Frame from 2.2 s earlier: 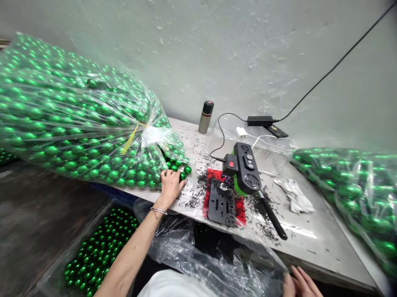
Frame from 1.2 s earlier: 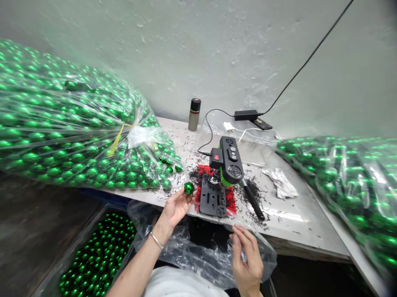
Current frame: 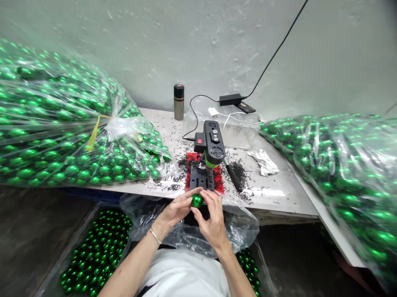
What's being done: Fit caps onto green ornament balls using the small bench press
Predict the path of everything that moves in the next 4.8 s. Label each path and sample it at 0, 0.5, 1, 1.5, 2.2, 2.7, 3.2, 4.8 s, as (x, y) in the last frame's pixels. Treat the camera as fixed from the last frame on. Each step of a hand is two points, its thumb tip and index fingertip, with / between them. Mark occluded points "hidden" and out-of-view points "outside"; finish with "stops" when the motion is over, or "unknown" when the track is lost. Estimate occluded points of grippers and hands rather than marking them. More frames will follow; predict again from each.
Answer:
green ornament ball: (197, 200) (199, 203) (202, 206) (201, 198) (197, 177) (201, 178) (203, 180) (266, 246)
left hand: (192, 199)/(201, 189) (195, 204)/(201, 189) (197, 204)/(202, 191) (204, 204)/(202, 192) (196, 176)/(194, 173) (202, 181)/(200, 174) (205, 184)/(203, 176) (170, 185)/(173, 180)
right hand: (196, 206)/(200, 192) (197, 208)/(201, 195) (201, 209)/(206, 203) (204, 205)/(205, 193) (218, 208)/(215, 199) (221, 209)/(217, 200) (221, 208)/(217, 199) (254, 242)/(267, 236)

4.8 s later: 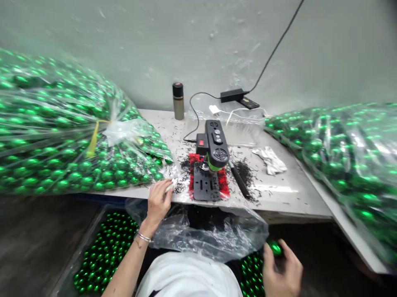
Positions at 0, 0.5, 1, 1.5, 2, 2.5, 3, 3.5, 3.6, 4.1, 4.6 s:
green ornament ball: hidden (168, 160) (168, 162) (191, 183) (204, 180) (204, 181) stops
black bench press lever: (240, 182) (240, 182) (240, 182) (240, 182) (239, 181) (239, 181) (240, 182) (240, 184) (241, 186) (228, 196) (228, 196)
left hand: (172, 188)/(175, 183) (167, 165)/(169, 161) (173, 164)/(170, 158) (187, 181)/(191, 181) (207, 183)/(203, 177) (206, 185)/(204, 177) (207, 185)/(205, 179) (209, 184)/(207, 176) stops

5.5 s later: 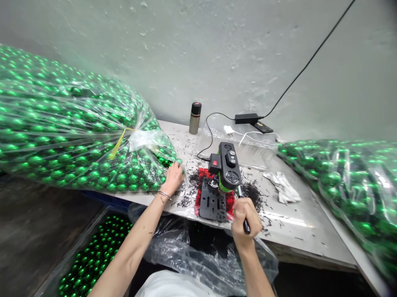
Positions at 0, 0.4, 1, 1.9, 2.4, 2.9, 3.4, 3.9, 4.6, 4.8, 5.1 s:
green ornament ball: (179, 163) (181, 180) (202, 209) (237, 256) hidden hidden hidden hidden hidden hidden hidden
green ornament ball: hidden hidden hidden (180, 172) (181, 172) (178, 171) (198, 190) (213, 198) stops
black bench press lever: (244, 217) (244, 218) (242, 216) (256, 211) (256, 211) (256, 211) (252, 209) (251, 209) (244, 222) (238, 224) (237, 225)
left hand: (181, 172)/(183, 171) (187, 181)/(187, 175) (201, 199)/(211, 206) (232, 241)/(244, 247) (180, 174)/(182, 171) (182, 175)/(180, 166) (199, 187)/(198, 187) (214, 202)/(213, 193) (218, 204)/(217, 195) stops
right hand: (239, 206)/(234, 217) (239, 206)/(233, 216) (237, 206)/(231, 215) (232, 254)/(238, 244) unknown

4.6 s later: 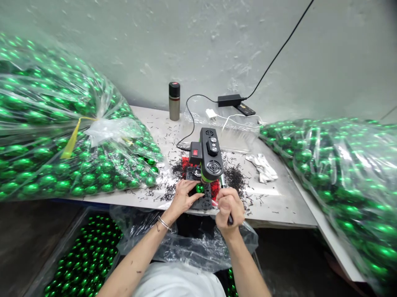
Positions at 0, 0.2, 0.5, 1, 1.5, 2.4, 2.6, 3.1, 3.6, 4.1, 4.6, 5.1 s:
green ornament ball: hidden hidden hidden hidden (150, 163) (192, 186) (196, 189) (200, 188) (200, 188) (196, 197) hidden hidden
black bench press lever: (228, 209) (222, 211) (221, 211) (235, 201) (230, 205) (227, 204) (226, 204) (225, 208) (220, 209) (232, 200) (228, 204) (229, 204)
left hand: (203, 193)/(201, 183) (203, 193)/(201, 184) (203, 193)/(202, 184) (201, 200)/(201, 188) (165, 170)/(161, 171) (196, 189)/(194, 182) (199, 192)/(199, 184) (202, 192)/(201, 184) (202, 191)/(201, 185) (201, 205)/(199, 193) (156, 162)/(156, 164) (173, 178)/(174, 174)
right hand: (225, 200)/(218, 209) (219, 206)/(213, 210) (220, 206)/(213, 210) (228, 192)/(221, 204) (225, 195)/(220, 210) (223, 196)/(217, 208) (222, 196)/(216, 208) (222, 199)/(216, 209) (218, 206)/(211, 208) (228, 194)/(221, 207) stops

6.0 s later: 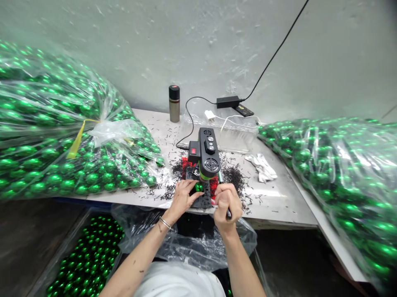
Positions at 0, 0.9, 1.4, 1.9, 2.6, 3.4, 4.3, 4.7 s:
green ornament ball: (198, 188) (200, 188) (194, 212) hidden hidden hidden hidden hidden
green ornament ball: hidden hidden (158, 163) (162, 160) (192, 184) (198, 186) (198, 188) (185, 239)
black bench press lever: (226, 205) (214, 209) (227, 201) (225, 200) (224, 202) (220, 207) (229, 203) (225, 203)
left hand: (201, 190)/(199, 182) (201, 190)/(199, 182) (190, 203)/(186, 187) (165, 160)/(165, 158) (196, 185)/(195, 178) (202, 191)/(200, 182) (200, 193)/(199, 184) (172, 180)/(173, 171)
right hand: (222, 194)/(216, 206) (212, 203)/(207, 206) (224, 189)/(216, 202) (222, 192)/(214, 203) (220, 193)/(214, 206) (217, 201)/(211, 207) (222, 193)/(218, 205) (221, 194)/(216, 206)

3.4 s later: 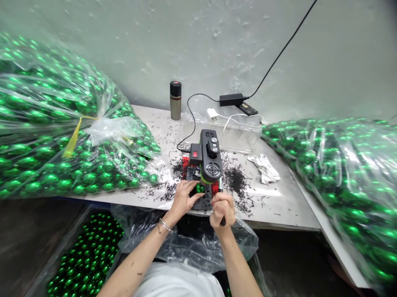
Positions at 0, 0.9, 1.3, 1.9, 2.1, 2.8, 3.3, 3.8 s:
green ornament ball: (200, 188) (199, 190) (186, 244) hidden hidden hidden hidden hidden
green ornament ball: hidden hidden hidden (154, 154) (163, 165) (182, 189) (188, 187) (198, 186)
black bench press lever: (222, 211) (232, 208) (228, 208) (226, 208) (227, 209) (225, 209) (235, 205) (236, 204)
left hand: (203, 192)/(201, 183) (201, 195)/(200, 185) (173, 181)/(174, 171) (157, 158)/(155, 151) (168, 167)/(165, 158) (182, 184)/(183, 184) (188, 185)/(186, 182) (200, 190)/(199, 181)
right hand: (219, 205)/(212, 211) (225, 197)/(220, 209) (224, 198)/(218, 210) (222, 199)/(217, 212) (223, 199)/(216, 211) (222, 199)/(216, 211) (228, 193)/(222, 208) (229, 191)/(223, 206)

